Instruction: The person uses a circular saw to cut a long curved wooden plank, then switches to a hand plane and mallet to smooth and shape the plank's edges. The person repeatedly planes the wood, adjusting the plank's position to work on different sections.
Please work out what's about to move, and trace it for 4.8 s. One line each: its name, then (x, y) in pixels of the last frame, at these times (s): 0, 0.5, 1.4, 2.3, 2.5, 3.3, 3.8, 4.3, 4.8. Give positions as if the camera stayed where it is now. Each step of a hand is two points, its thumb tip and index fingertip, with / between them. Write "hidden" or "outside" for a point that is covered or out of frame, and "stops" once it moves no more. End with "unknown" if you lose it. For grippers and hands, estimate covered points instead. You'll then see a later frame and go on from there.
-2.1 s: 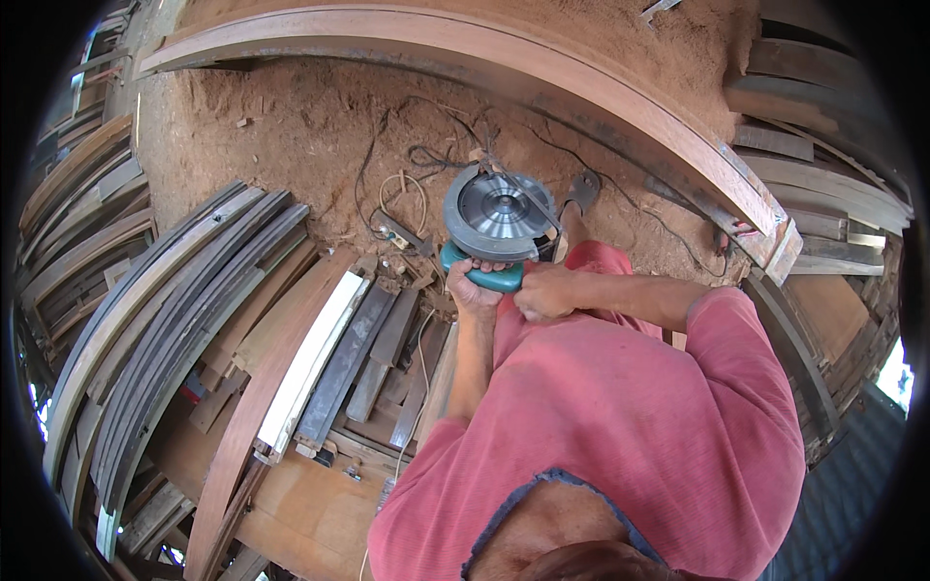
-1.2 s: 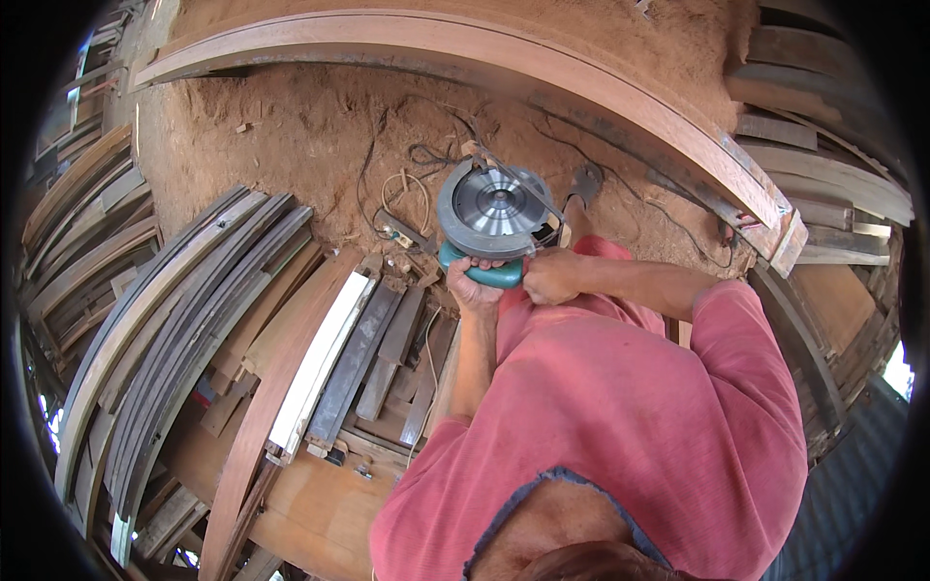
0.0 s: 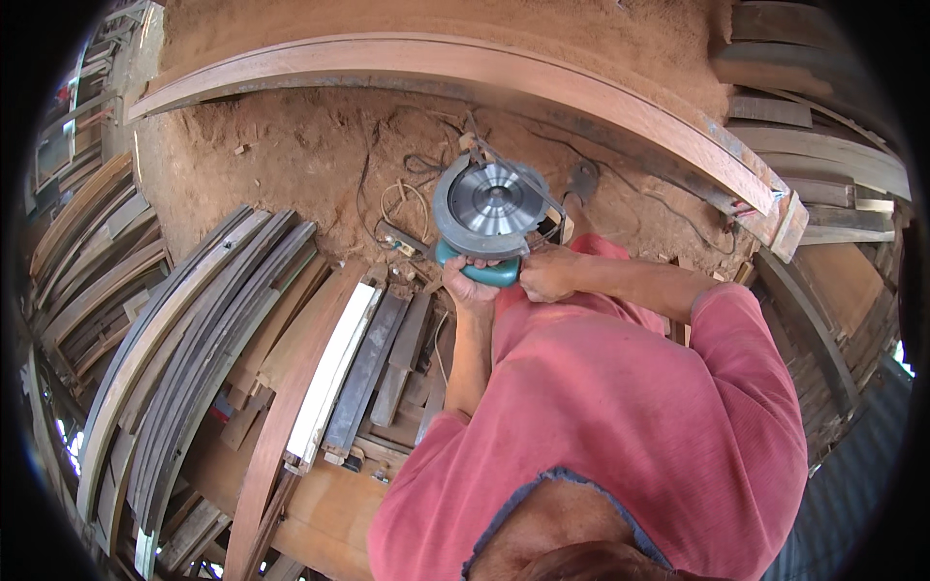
teal circular saw: (491, 218) (493, 227) (502, 221) (509, 237) (511, 227) (479, 235) (470, 245) (471, 242) (486, 240)
red-handled pliers: (745, 208) (745, 208) (745, 208) (766, 198) (764, 212) (582, 240) (562, 255) (563, 248) (554, 268)
left hand: (460, 260)/(463, 261) (463, 268)/(468, 248) (472, 261)/(473, 254) (473, 280)/(480, 267) (478, 265)/(480, 263) (461, 279)/(462, 278) (456, 288)/(457, 286) (456, 282)/(457, 281) (471, 264)/(472, 267)
right hand: (534, 296)/(541, 289) (541, 304)/(549, 298) (550, 295)/(554, 290) (740, 208)/(737, 219) (740, 223)/(736, 234) (605, 278)/(599, 275) (589, 277)/(587, 284) (598, 279)/(601, 283) (596, 288)/(597, 292)

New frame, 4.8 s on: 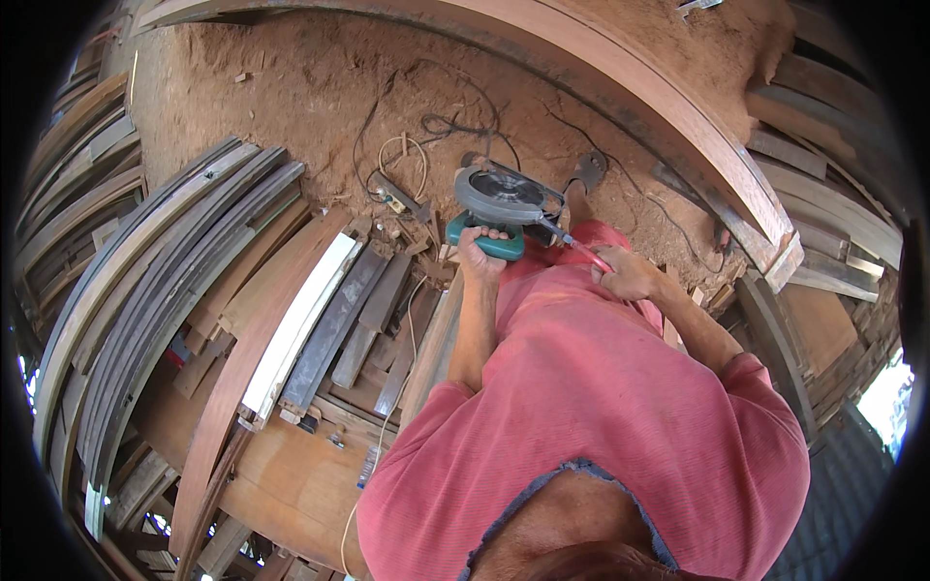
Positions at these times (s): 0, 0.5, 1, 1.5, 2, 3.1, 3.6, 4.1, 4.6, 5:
teal circular saw: (498, 206) (497, 202) (498, 198) (499, 197) (499, 195) (491, 189) (491, 184) (495, 187) (496, 187) (488, 185)
left hand: (478, 228)/(478, 231) (479, 221)/(479, 223) (479, 218)/(478, 219) (481, 215)/(478, 214) (483, 212)/(477, 210) (481, 204)/(465, 193) (482, 198)/(464, 186) (487, 198)/(469, 186) (490, 196)/(472, 188) (486, 196)/(464, 183)
right hand: (605, 276)/(605, 281) (607, 267)/(610, 271) (600, 270)/(594, 270) (598, 270)/(591, 271) (599, 265)/(596, 270) (589, 272)/(586, 275) (592, 266)/(589, 273) (595, 266)/(602, 275) (594, 271)/(598, 279) (589, 274)/(589, 280)

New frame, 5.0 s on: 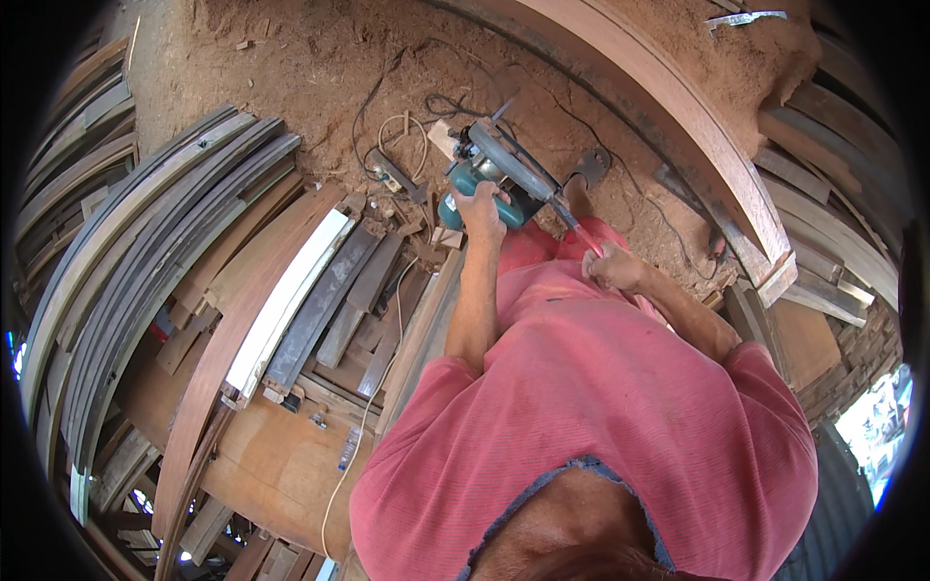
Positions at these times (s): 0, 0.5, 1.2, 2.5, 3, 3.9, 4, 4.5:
teal circular saw: (496, 174) (498, 179) (514, 187) (424, 229) (347, 211) (317, 144) (323, 142) (360, 160)
red-handled pliers: (578, 229) (585, 217) (786, 204) (431, 212) (417, 228) stops
left hand: (493, 185)/(470, 169) (479, 195)/(474, 194) (490, 198)/(489, 203) (384, 246)/(388, 239) (337, 256)/(337, 244) (425, 173)/(431, 188) (424, 180)/(429, 196) (418, 190)/(423, 206)
right hand: (590, 273)/(589, 279) (610, 252)/(604, 251) (775, 223)/(768, 221) (370, 258)/(363, 254) (354, 225)/(341, 229) (325, 176)/(325, 174) (332, 172)/(333, 171) (375, 183)/(378, 180)

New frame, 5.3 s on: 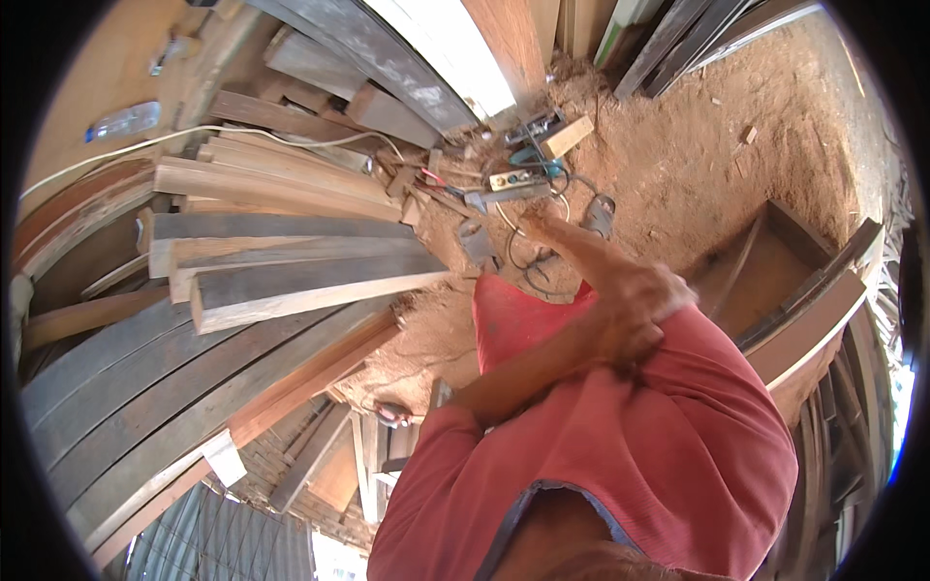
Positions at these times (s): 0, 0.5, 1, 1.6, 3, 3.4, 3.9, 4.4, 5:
dark square-headed hammer: (506, 195) (506, 195) (506, 195) (506, 195) (506, 195) (506, 195) (510, 194) (495, 227) (529, 282)
wooden-handled chisel: hidden hidden hidden hidden hidden hidden (467, 153) (450, 166) (453, 215)
left hand: (630, 284)/(630, 249) (455, 150)/(444, 129) (399, 296)/(397, 287) (494, 293)/(499, 288) (427, 254)/(428, 248) (437, 228)/(430, 214) (476, 167)/(458, 148) (453, 158)/(446, 157) (452, 215)/(449, 208)
right hand: (536, 231)/(534, 226) (314, 396)/(303, 362) (508, 347)/(518, 333) (476, 445)/(479, 440) (510, 371)/(512, 371) (546, 280)/(551, 276) (544, 200)/(556, 183) (514, 245)/(519, 246) (531, 309)/(524, 315)

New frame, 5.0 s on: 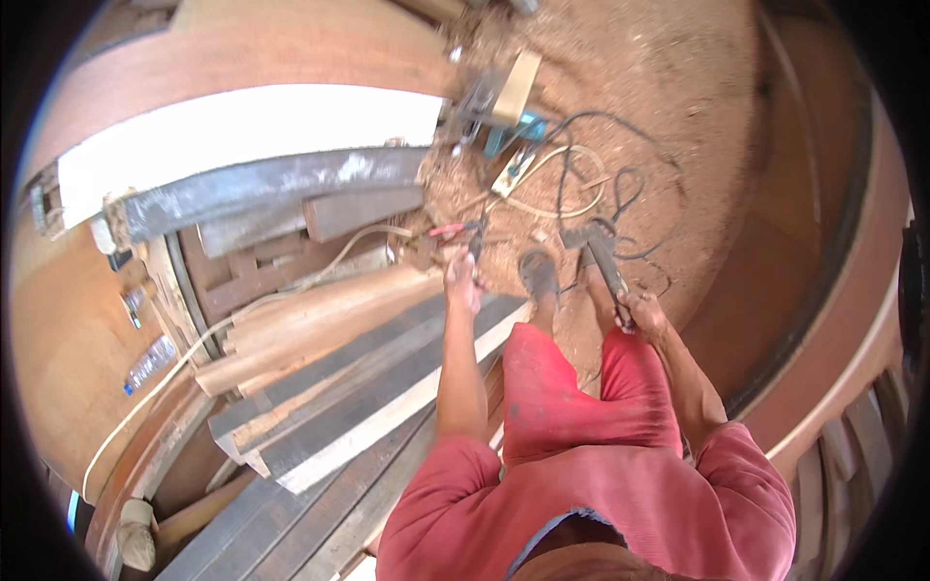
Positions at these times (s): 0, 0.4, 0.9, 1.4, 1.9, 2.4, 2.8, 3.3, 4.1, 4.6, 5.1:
dark square-headed hammer: (603, 264) (741, 389) (724, 485) (646, 530) (606, 519) (613, 546) outside (666, 567) (666, 566) (607, 545) (597, 508)
wooden-handled chisel: (471, 254) (558, 336) (742, 494) (757, 552) outside (704, 562) (689, 570) (689, 561) (687, 545) (684, 554) (684, 554)
left hand: (468, 256)/(464, 249) (562, 296)/(556, 265) (723, 420)/(752, 395) (762, 527)/(774, 515) (729, 550)/(736, 543) (709, 525)/(715, 525) (688, 533)/(695, 532) (684, 524)/(691, 527) (680, 512)/(691, 513) (695, 481)/(722, 472) (713, 453)/(727, 440)
right hand: (620, 295)/(617, 307) (697, 444)/(683, 437) (701, 492)/(696, 486) (640, 529)/(633, 526) (607, 521)/(599, 517) (611, 548)/(607, 542) outside (662, 563)/(668, 561) (660, 563)/(665, 559) (615, 540)/(610, 536) (611, 508)/(603, 506)

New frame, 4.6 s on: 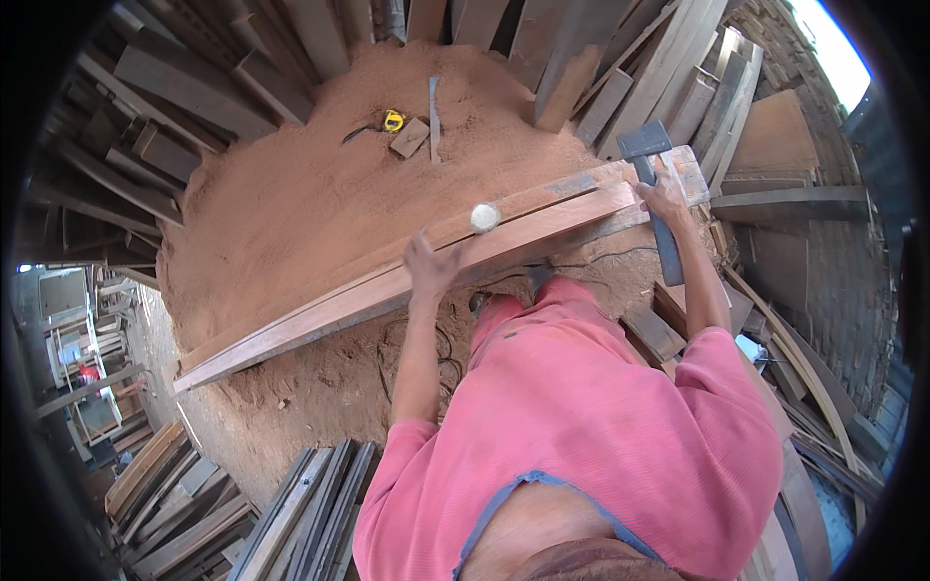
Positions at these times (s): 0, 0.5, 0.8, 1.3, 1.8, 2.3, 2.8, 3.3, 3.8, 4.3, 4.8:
dark square-headed hammer: (655, 192) (637, 215) stops
wooden-handled chisel: (485, 221) (485, 221) (480, 221) (484, 238) (477, 214) (497, 243) (468, 224) (474, 207) (476, 208) (472, 196) (490, 219)
left hand: (458, 248)/(425, 230) (428, 262)/(410, 262) (429, 252)/(408, 241) (430, 252)/(402, 234) (345, 291)/(372, 285) (356, 298)/(390, 300) (404, 280)/(374, 261) (423, 304)/(418, 261) (423, 300)/(420, 259) (420, 291)/(418, 250) (434, 287)/(416, 245)
right hand: (639, 189)/(647, 187) (627, 192)/(639, 193) (491, 207)/(496, 193) (478, 231)/(482, 226) (481, 220)/(484, 219) (496, 249)/(499, 244) (463, 214)/(470, 196) (465, 190)/(479, 187) (467, 200)/(484, 202) (462, 182)/(476, 180) (488, 203)/(500, 176)

